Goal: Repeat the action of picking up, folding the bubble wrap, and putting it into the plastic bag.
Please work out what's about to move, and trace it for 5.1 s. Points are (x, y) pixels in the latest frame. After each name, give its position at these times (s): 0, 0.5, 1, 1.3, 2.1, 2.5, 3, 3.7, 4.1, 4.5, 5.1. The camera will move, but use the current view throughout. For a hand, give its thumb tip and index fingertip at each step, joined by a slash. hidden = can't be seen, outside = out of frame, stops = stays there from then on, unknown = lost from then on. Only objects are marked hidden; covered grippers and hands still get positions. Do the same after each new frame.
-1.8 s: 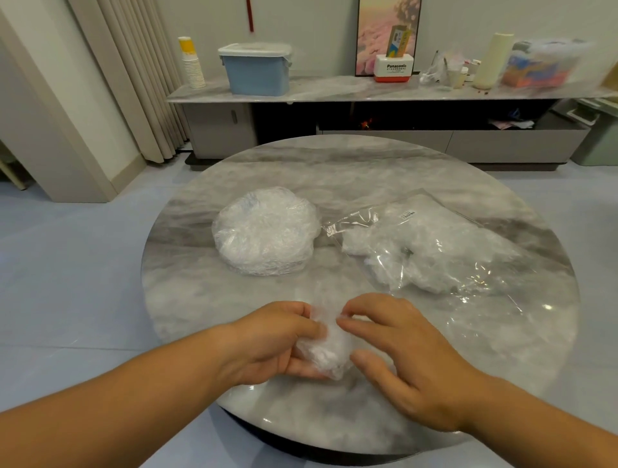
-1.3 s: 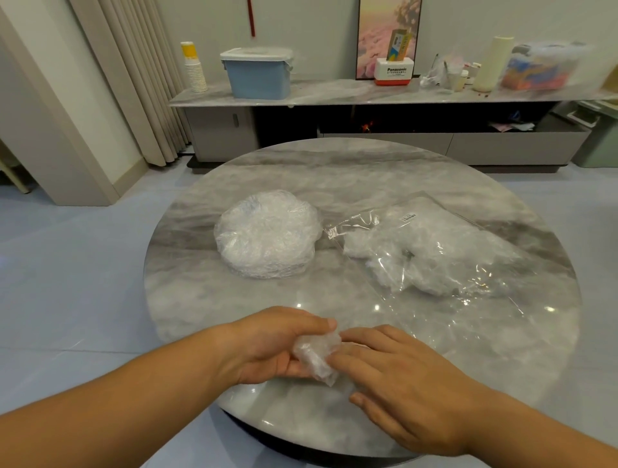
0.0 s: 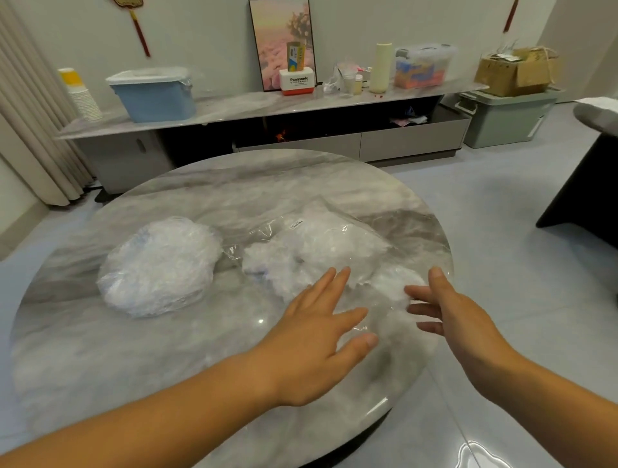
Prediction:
clear plastic bag: (333, 265) (324, 263) (303, 266) (303, 267) (297, 274) (289, 266) stops
clear crinkled plastic wrap: (398, 285) (357, 246) hidden hidden hidden hidden hidden hidden hidden hidden hidden
clear crinkled plastic wrap: hidden hidden hidden hidden hidden hidden hidden (156, 341) (199, 384) (216, 376) (213, 376)
left hand: (372, 334)/(372, 300) (359, 344)/(351, 279) (339, 370)/(341, 299) (336, 372)/(339, 302) (277, 327)/(284, 291) (168, 304)/(162, 289) (161, 309)/(157, 288) (173, 414)/(192, 366) (164, 373)/(170, 326) (165, 350)/(171, 318) (195, 439)/(191, 425)
right hand: (433, 267)/(400, 289) (410, 225)/(358, 247) (397, 213)/(352, 242) (396, 222)/(362, 252) (324, 268)/(319, 287) (192, 386)/(216, 349) (205, 354)/(239, 327) (204, 401)/(201, 365) (234, 438)/(227, 401) (256, 424)/(250, 393) (254, 448)/(247, 418)

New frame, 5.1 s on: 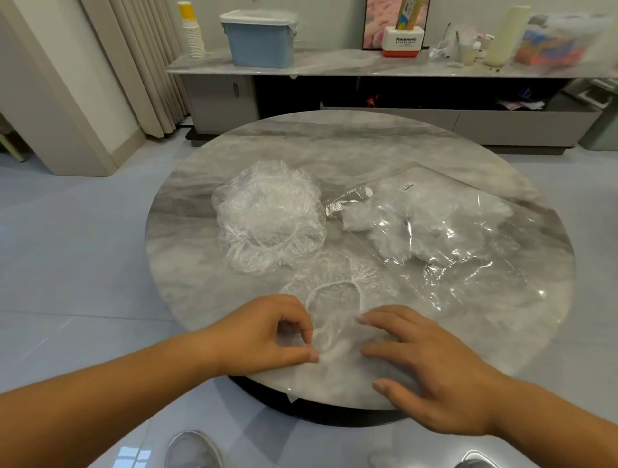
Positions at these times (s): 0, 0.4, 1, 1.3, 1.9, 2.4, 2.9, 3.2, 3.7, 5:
clear crinkled plastic wrap: (335, 309) (333, 299) (338, 293) (337, 296) (331, 293) (335, 301) (320, 309) (322, 315) (320, 319) (348, 306)
left hand: (318, 357)/(311, 344) (319, 334)/(313, 334) (339, 317)/(318, 315) (320, 304)/(305, 294) (325, 301)/(300, 271) (325, 302)/(301, 269) (318, 300)/(298, 273) (322, 316)/(301, 293) (312, 314)/(271, 310) (332, 294)/(334, 291)
right hand: (374, 380)/(361, 353) (369, 366)/(359, 343) (360, 331)/(348, 322) (353, 329)/(348, 328) (352, 316)/(348, 325) (332, 251)/(347, 270) (332, 320)/(325, 316) (336, 358)/(325, 345) (337, 354)/(321, 323) (357, 362)/(351, 341)

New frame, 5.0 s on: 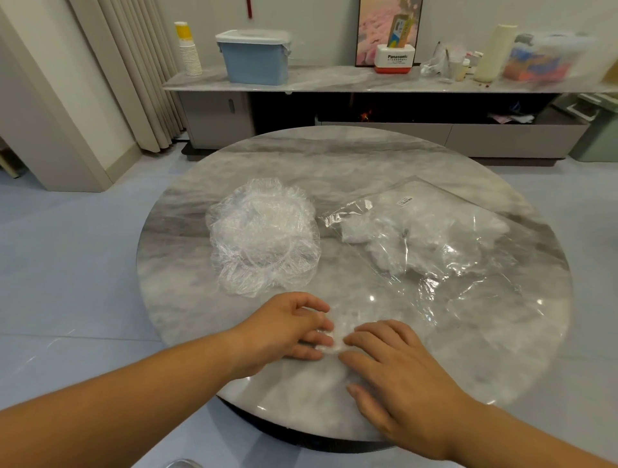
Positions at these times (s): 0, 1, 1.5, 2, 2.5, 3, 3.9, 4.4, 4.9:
clear plastic bag: (433, 241) (433, 241) (433, 241) (433, 241) (433, 241) (433, 241) (439, 246) (426, 249) (419, 251)
clear crinkled plastic wrap: (343, 330) (335, 307) (343, 317) (332, 334) (336, 297) (453, 281) (496, 257) hidden hidden
left hand: (326, 318)/(329, 314) (331, 315)/(334, 308) (345, 336)/(355, 311) (333, 293)/(359, 329) (333, 301)/(342, 283) (441, 265)/(439, 262) (496, 342)/(479, 274) (498, 350)/(488, 276) (471, 368)/(465, 296)
right hand: (353, 391)/(347, 367) (376, 340)/(354, 320) (392, 284)/(362, 297) (369, 372)/(350, 345) (377, 310)/(364, 293) (522, 256)/(475, 283) (552, 249)/(498, 259) (559, 202)/(477, 220) (545, 212)/(482, 235)

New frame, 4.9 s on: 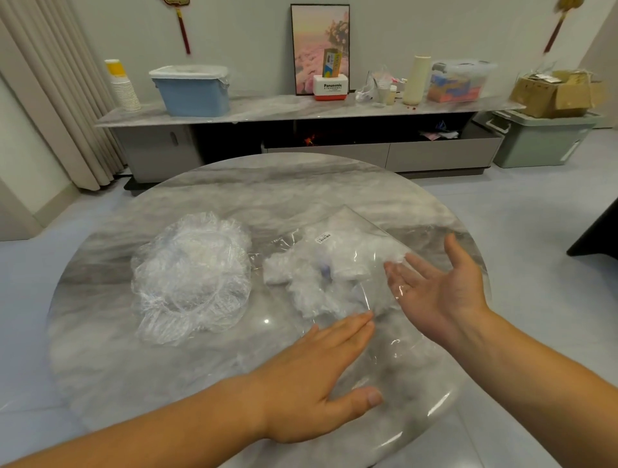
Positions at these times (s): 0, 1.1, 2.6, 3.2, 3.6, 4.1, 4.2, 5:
clear crinkled plastic wrap: hidden hidden (216, 343) (220, 372) (226, 361) (227, 360) (227, 360) (232, 370)
left hand: (380, 395)/(377, 319) (342, 351)/(345, 332) (208, 386)/(222, 372) (182, 304)/(188, 312) (155, 279)/(151, 255) (181, 308)/(188, 303) (190, 317)/(198, 309) (212, 464)/(219, 417)
right hand: (442, 229)/(397, 253) (396, 273)/(380, 300) (233, 430)/(244, 418) (256, 453)/(257, 437) (265, 464)/(263, 439) (261, 446)/(250, 410) (260, 452)/(251, 414) (265, 459)/(258, 443)

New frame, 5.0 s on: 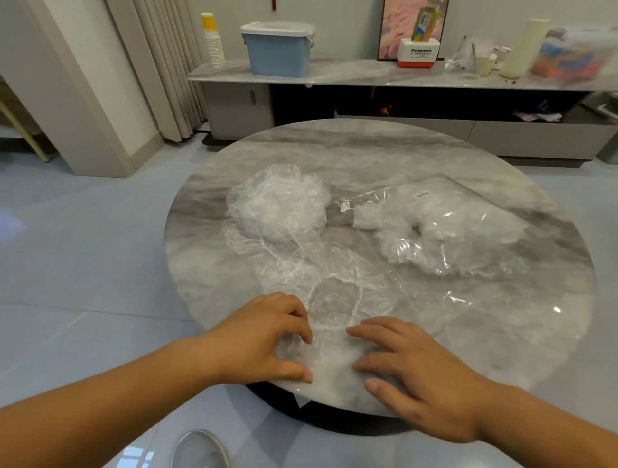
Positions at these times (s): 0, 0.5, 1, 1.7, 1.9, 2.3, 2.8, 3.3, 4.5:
clear crinkled plastic wrap: (333, 304) (330, 301) (331, 297) (328, 306) (331, 307) (334, 310) (334, 313) (320, 321) (307, 325)
clear plastic wrap with elastic rim: (275, 246) (275, 246) (275, 246) (275, 246) (275, 246) (275, 246) (275, 246) (275, 246) (264, 262)
left hand: (314, 376)/(314, 343) (310, 353)/(311, 326) (312, 305)/(307, 315) (310, 296)/(286, 296) (321, 305)/(299, 283) (321, 307)/(300, 268) (320, 306)/(299, 273) (314, 324)/(304, 278) (309, 296)/(280, 300)
right hand: (367, 382)/(350, 371) (373, 352)/(350, 325) (360, 353)/(344, 331) (350, 359)/(332, 329) (351, 361)/(336, 339) (344, 271)/(344, 289) (339, 261)/(333, 272) (343, 356)/(338, 334) (332, 376)/(326, 340)

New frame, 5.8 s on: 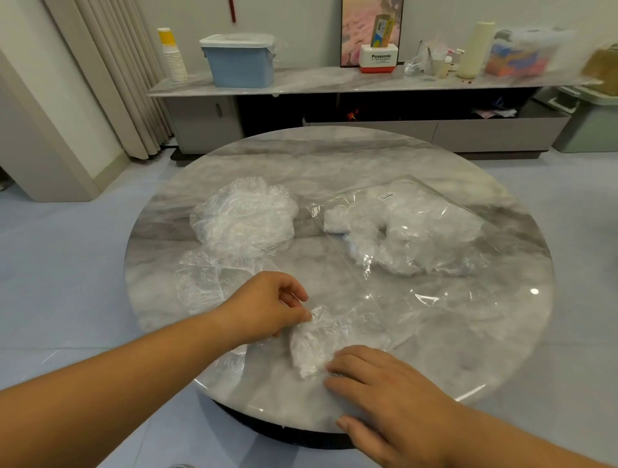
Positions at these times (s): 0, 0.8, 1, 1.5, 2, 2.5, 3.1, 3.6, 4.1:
clear crinkled plastic wrap: (330, 340) (322, 309) (328, 309) (330, 315) (326, 343) (313, 351) (308, 343) (368, 292) (519, 266)
left hand: (311, 317)/(305, 303) (325, 303)/(321, 297) (326, 306)/(324, 293) (326, 315)/(325, 290) (324, 341)/(330, 332) (306, 316)/(326, 337) (309, 332)/(313, 320) (366, 289)/(368, 261) (465, 290)/(468, 283)
right hand: (339, 422)/(329, 390) (355, 332)/(342, 309) (362, 285)/(347, 288) (385, 273)/(349, 291) (360, 302)/(334, 306) (337, 404)/(323, 363) (342, 407)/(320, 353) (396, 284)/(372, 294) (590, 243)/(518, 270)

